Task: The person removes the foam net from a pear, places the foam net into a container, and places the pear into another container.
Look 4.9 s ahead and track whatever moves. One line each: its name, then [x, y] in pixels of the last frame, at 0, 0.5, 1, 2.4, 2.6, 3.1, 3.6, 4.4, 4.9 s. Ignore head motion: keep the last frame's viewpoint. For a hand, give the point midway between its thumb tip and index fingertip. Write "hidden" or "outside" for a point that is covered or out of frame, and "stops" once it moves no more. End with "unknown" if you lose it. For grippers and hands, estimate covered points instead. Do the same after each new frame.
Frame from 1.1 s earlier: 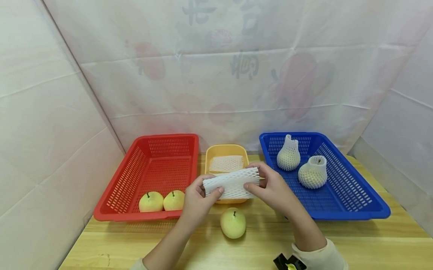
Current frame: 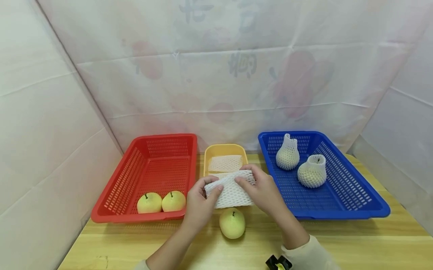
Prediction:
white foam net: [231, 190] [229, 179] [227, 179] [224, 183] stops
yellow pear: [232, 224] [232, 224] [232, 224] [232, 224] [232, 224] [232, 224] [232, 224] [233, 224] [239, 216]
left hand: [224, 185] [224, 181] [233, 193] [235, 199] [235, 199] [234, 199] [233, 201] [234, 200] [241, 197]
right hand: [241, 175] [241, 168] [236, 170] [240, 189] [235, 192] [236, 192] [236, 210] [239, 217] [243, 208]

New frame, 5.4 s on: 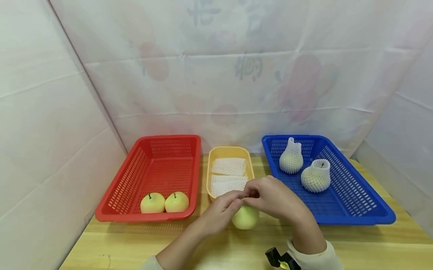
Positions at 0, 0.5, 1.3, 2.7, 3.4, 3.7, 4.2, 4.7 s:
yellow pear: [246, 214] [244, 210] [234, 194] [213, 183] [173, 169] [178, 172] [181, 176] [182, 181]
left hand: [251, 199] [255, 206] [236, 184] [218, 175] [182, 165] [186, 169] [189, 175] [189, 183]
right hand: [247, 204] [245, 202] [233, 193] [209, 181] [183, 185] [184, 189] [187, 190] [187, 194]

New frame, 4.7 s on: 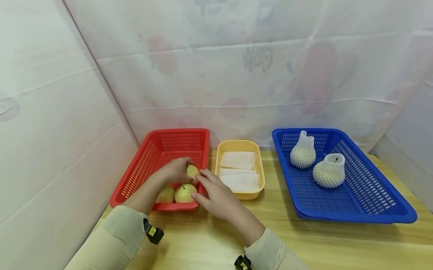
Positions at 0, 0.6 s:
left hand: [197, 176] [197, 167]
right hand: [195, 187] [220, 171]

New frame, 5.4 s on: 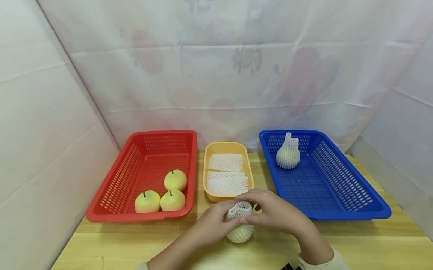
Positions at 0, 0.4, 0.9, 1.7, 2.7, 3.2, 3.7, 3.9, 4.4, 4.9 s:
left hand: [251, 214] [250, 216] [250, 219] [247, 217] [249, 220] [246, 217] [247, 216] [245, 212] [244, 213] [242, 213]

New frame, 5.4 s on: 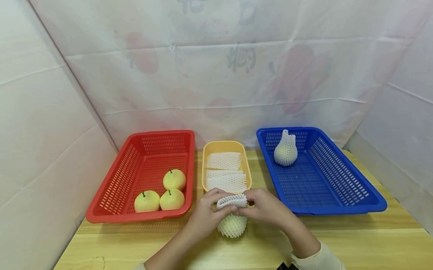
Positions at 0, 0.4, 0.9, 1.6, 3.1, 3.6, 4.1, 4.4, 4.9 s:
white foam net: [232, 214] [235, 212] [235, 211] [233, 205] [232, 198] [232, 196] [230, 192] [228, 189] [225, 185]
left hand: [240, 207] [242, 211] [241, 210] [239, 208] [237, 205] [237, 205] [235, 202] [233, 200] [230, 197]
right hand: [238, 214] [241, 212] [241, 210] [243, 210] [239, 208] [240, 208] [238, 202] [239, 197] [241, 191]

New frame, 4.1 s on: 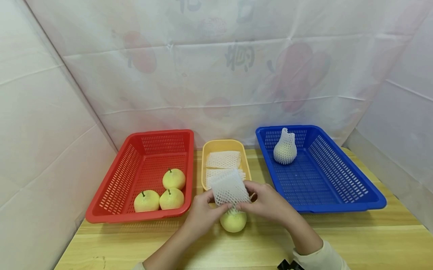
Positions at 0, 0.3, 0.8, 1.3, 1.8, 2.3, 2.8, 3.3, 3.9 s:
white foam net: [230, 191] [228, 188] [224, 184] [224, 185] [226, 189] [232, 168] [228, 168] [224, 170] [223, 171]
left hand: [234, 201] [233, 199] [230, 196] [230, 196] [226, 192] [220, 173] [211, 170] [228, 174] [237, 178]
right hand: [238, 201] [238, 196] [241, 190] [245, 186] [243, 184] [253, 159] [247, 156] [238, 156] [233, 160]

